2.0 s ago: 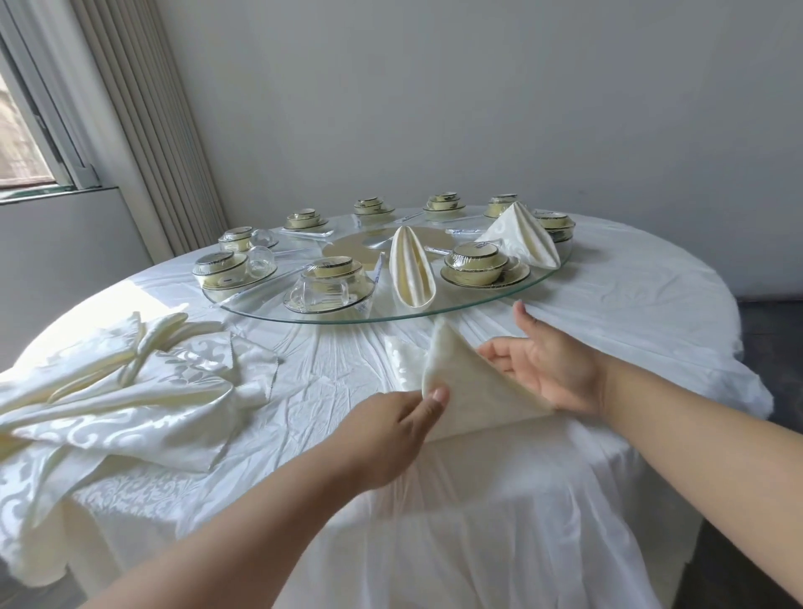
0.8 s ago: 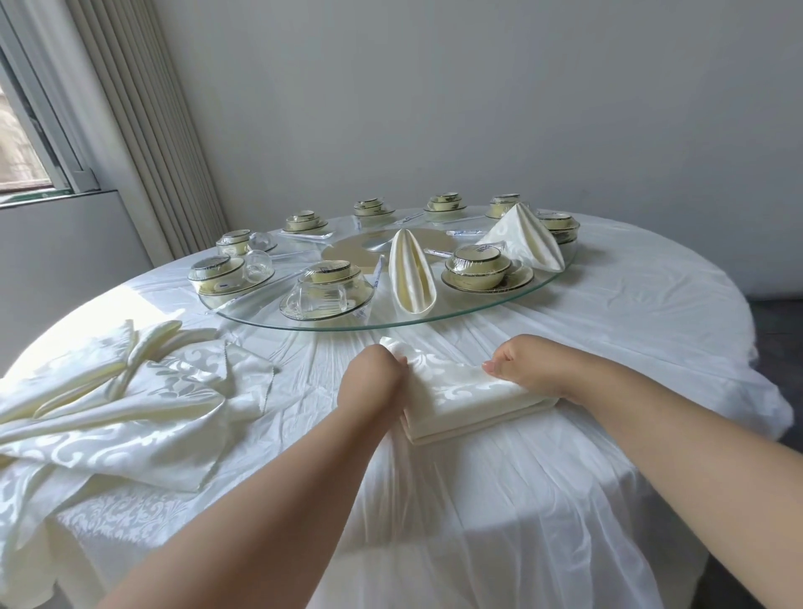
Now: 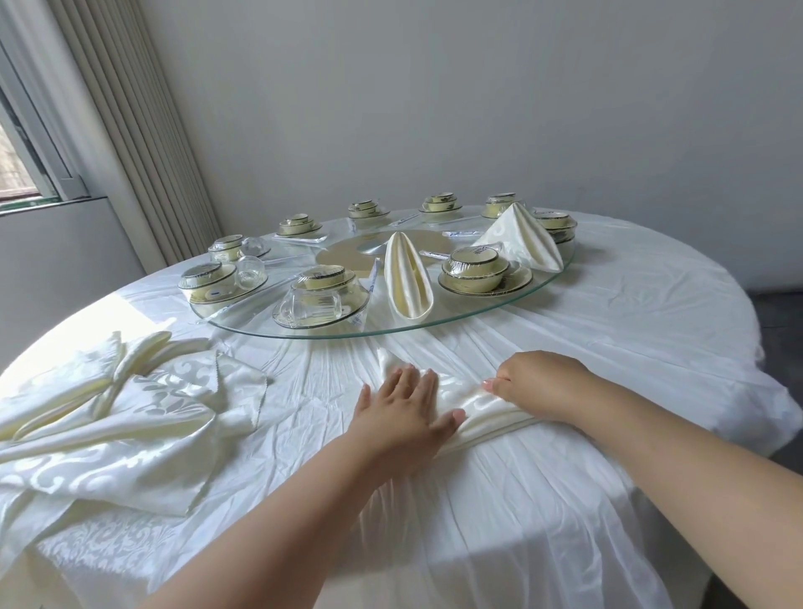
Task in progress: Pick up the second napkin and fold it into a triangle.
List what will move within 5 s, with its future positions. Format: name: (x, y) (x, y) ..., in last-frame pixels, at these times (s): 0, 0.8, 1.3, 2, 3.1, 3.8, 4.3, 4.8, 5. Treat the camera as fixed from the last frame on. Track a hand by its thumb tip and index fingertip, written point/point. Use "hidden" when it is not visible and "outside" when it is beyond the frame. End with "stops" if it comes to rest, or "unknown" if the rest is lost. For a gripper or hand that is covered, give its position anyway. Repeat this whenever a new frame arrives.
folded cream napkin: (462, 402) (439, 403) (447, 414) (442, 412) (446, 400) (406, 332) (407, 322) (416, 294) (413, 259)
left hand: (457, 410)/(432, 366) (461, 425)/(412, 362) (430, 395)/(389, 352) (456, 445)/(434, 368) (423, 371)/(424, 376) (251, 279)/(254, 310) (293, 285)/(277, 323) (325, 280)/(336, 317) (283, 271)/(286, 318)
right hand: (485, 378)/(520, 395) (452, 407)/(431, 368) (476, 443)/(451, 384) (446, 451)/(431, 384) (449, 425)/(477, 416) (430, 325)/(462, 348) (438, 318)/(455, 343) (444, 294)/(470, 324) (435, 254)/(474, 287)

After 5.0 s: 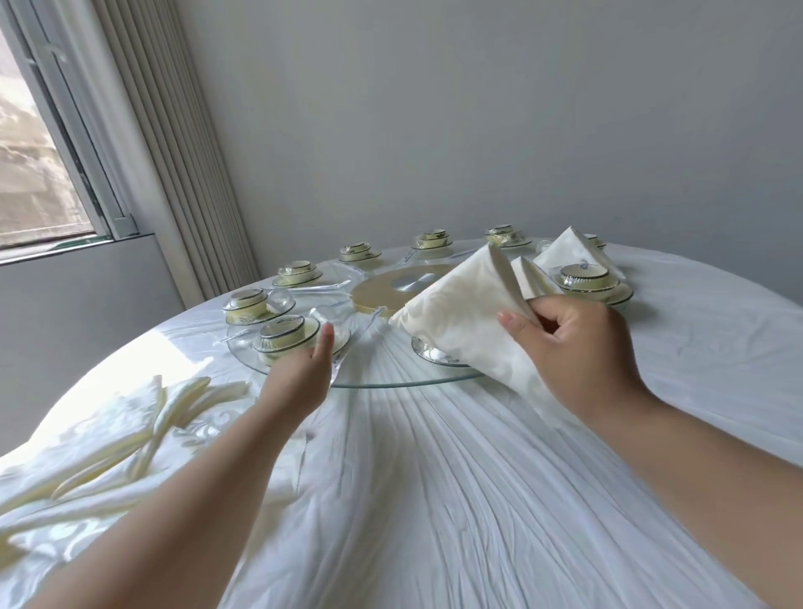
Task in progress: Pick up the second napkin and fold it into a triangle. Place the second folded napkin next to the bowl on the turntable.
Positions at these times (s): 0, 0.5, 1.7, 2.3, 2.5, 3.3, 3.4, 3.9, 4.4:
folded cream napkin: (474, 316) (432, 312) (428, 323) (433, 319) (438, 314) (436, 311) (436, 310) (438, 311) (437, 319)
cream damask napkin: hidden hidden (369, 367) (497, 415) (482, 414) (482, 431) hidden hidden hidden
left hand: (329, 321)/(329, 368) (381, 366)/(363, 404) (424, 305)/(428, 315) (429, 306)/(440, 341) (437, 301)/(439, 316) (446, 310)/(452, 325) (446, 311)/(447, 307) (447, 306)/(444, 329) (435, 311)/(429, 341)
right hand: (499, 311)/(545, 350) (448, 307)/(455, 323) (433, 323)/(451, 305) (448, 319)/(445, 331) (453, 315)/(453, 344) (460, 314)/(462, 345) (463, 314)/(457, 342) (466, 315)/(473, 353) (465, 304)/(458, 333)

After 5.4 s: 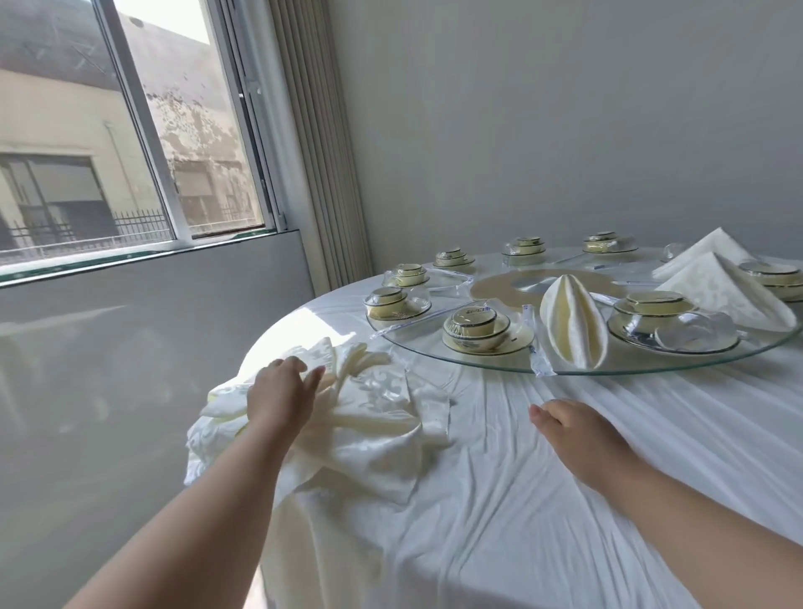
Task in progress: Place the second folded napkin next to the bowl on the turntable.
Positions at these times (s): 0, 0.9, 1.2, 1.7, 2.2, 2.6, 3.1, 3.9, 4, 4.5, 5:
left hand: (318, 365)/(302, 368) (704, 486)/(699, 490) (578, 473)/(567, 480) (491, 370)/(460, 365) (475, 378)/(463, 382) (477, 371)/(485, 367) (598, 413)/(576, 423) (608, 511)/(583, 536) (598, 508)/(582, 537) (628, 518)/(590, 531) (597, 498)/(581, 523)
right hand: (533, 403)/(563, 433) (684, 346)/(678, 373) (636, 418)/(660, 441) (596, 402)/(613, 427) (586, 395)/(617, 411) (786, 341)/outside (702, 406)/(738, 431) (741, 410)/(759, 471) (745, 408)/(798, 476) (740, 426)/(790, 492) (800, 367)/outside

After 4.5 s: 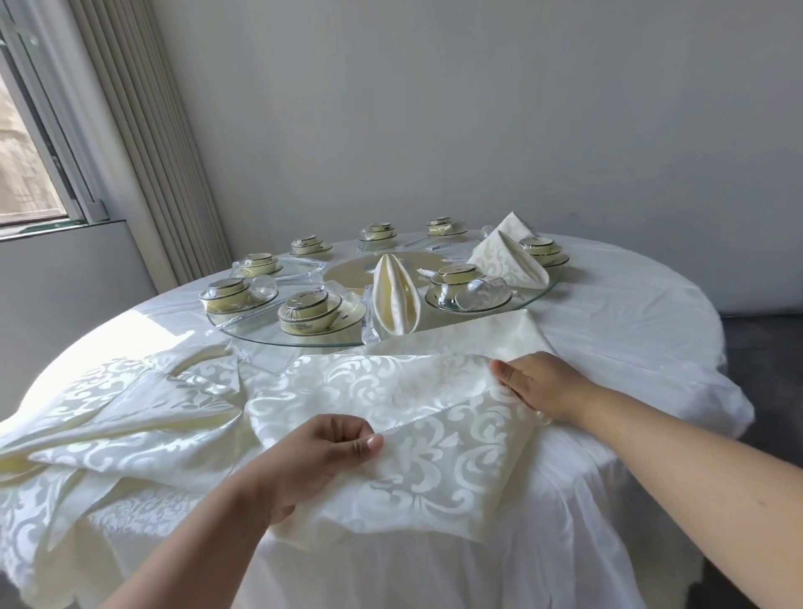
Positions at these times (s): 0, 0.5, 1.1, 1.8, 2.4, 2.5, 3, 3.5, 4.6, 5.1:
left hand: (389, 444)/(368, 463) (383, 437)/(370, 460) (321, 488)/(337, 491) (281, 419)/(271, 439) (275, 421)/(270, 439) (276, 421)/(270, 441) (279, 424)/(255, 442) (304, 429)/(276, 448) (217, 483)/(171, 473) (159, 442)/(134, 462)
right hand: (488, 359)/(517, 400) (517, 309)/(539, 355) (483, 361)/(506, 372) (352, 348)/(357, 348) (338, 377)/(357, 372) (341, 375)/(357, 373) (338, 349)/(337, 350) (350, 305)/(353, 294) (528, 209)/(524, 217) (472, 248)/(469, 253)

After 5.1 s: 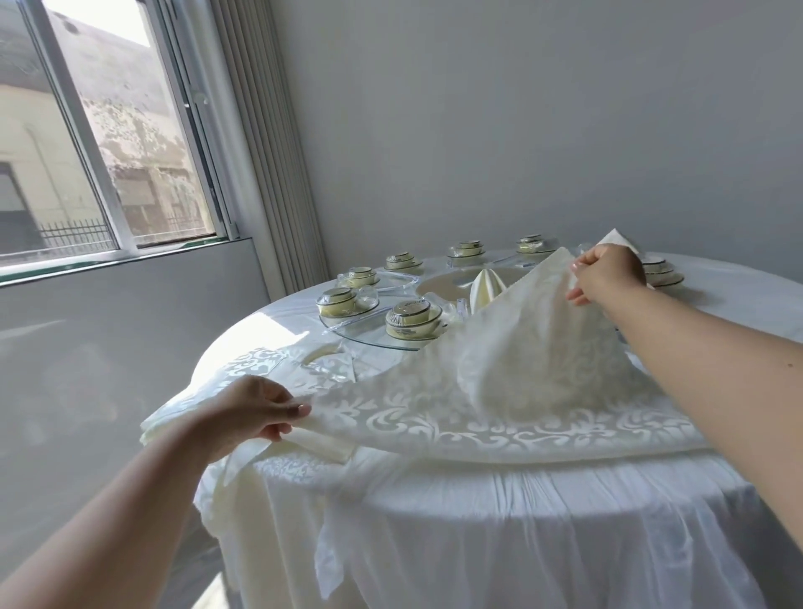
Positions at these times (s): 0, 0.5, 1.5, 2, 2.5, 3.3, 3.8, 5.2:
left hand: (309, 412)/(292, 424) (284, 438)/(272, 429) (343, 384)/(333, 379) (502, 429)/(489, 389) (493, 427)/(477, 395) (507, 432)/(502, 395) (495, 440)/(482, 399) (305, 456)/(317, 412)
right hand: (579, 264)/(576, 269) (528, 289)/(527, 298) (509, 289)/(514, 304) (500, 319)/(508, 300) (516, 433)/(511, 395) (519, 403)/(519, 380) (563, 408)/(571, 381) (419, 447)/(416, 411)

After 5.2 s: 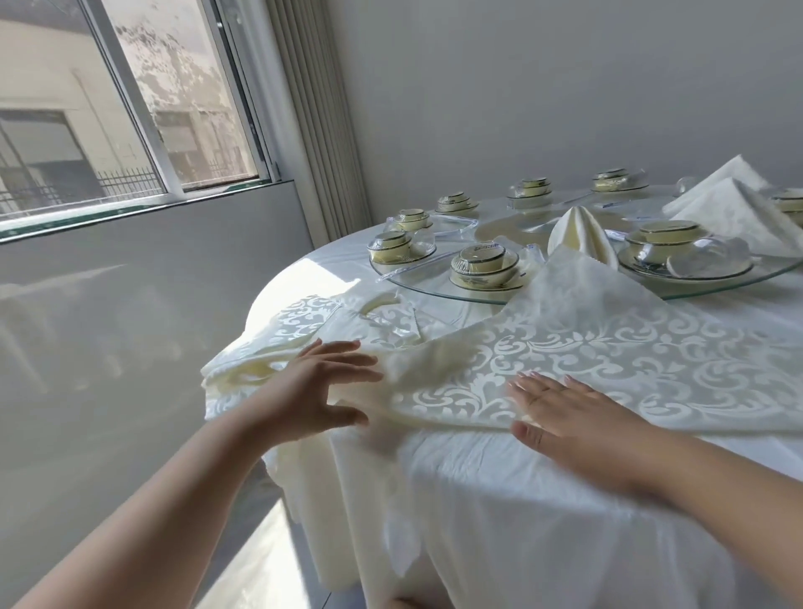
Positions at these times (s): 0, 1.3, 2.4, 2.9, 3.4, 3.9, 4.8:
left hand: (379, 420)/(387, 370) (516, 324)/(486, 333) (516, 341)/(487, 349) (514, 339)/(486, 349) (509, 338)/(484, 350) (540, 369)/(527, 343) (574, 375)/(520, 336)
right hand: (526, 423)/(500, 373) (616, 404)/(591, 411) (667, 468)/(566, 439) (604, 434)/(534, 373) (606, 482)/(541, 408) (593, 491)/(544, 411) (644, 345)/(684, 342)

